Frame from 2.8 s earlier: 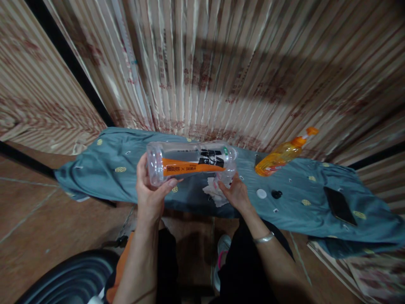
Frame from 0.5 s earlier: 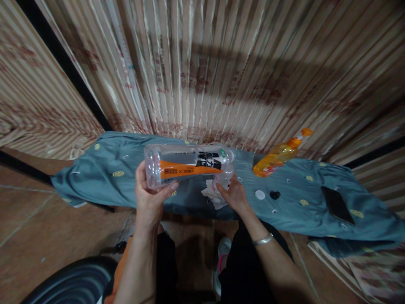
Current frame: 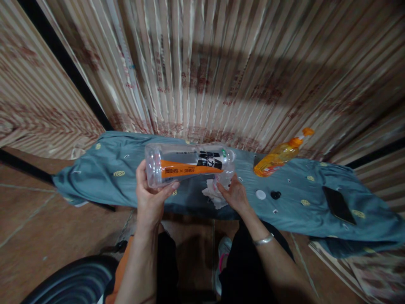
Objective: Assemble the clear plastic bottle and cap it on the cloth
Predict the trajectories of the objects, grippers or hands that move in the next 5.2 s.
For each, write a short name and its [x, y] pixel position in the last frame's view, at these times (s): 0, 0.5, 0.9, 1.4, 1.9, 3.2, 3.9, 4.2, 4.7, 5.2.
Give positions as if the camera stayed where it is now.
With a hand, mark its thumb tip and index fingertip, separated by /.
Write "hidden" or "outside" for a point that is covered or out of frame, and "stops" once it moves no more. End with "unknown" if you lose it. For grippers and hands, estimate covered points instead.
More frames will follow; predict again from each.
left hand: [179, 183]/[154, 161] [179, 183]/[153, 160] [179, 182]/[153, 160] [180, 182]/[153, 160] [180, 182]/[154, 159] [178, 182]/[152, 157] [177, 179]/[152, 156] [175, 179]/[153, 158] [174, 177]/[152, 155] [174, 171]/[154, 153]

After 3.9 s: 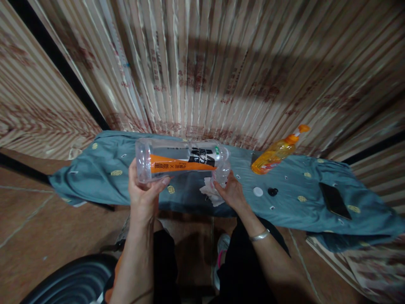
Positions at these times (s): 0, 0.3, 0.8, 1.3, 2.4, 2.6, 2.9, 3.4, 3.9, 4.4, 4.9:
large clear plastic bottle with orange and black label: [181, 158] [181, 157] [181, 156] [181, 153] [181, 149] [182, 147] [181, 145] [180, 144] stops
left hand: [172, 177]/[148, 155] [171, 177]/[149, 157] [169, 176]/[147, 154] [169, 170]/[149, 152] [169, 158]/[156, 155] [168, 154]/[157, 154] [167, 151]/[157, 146] [166, 150]/[159, 139] [165, 151]/[157, 140] [165, 153]/[158, 145] [164, 153]/[156, 145]

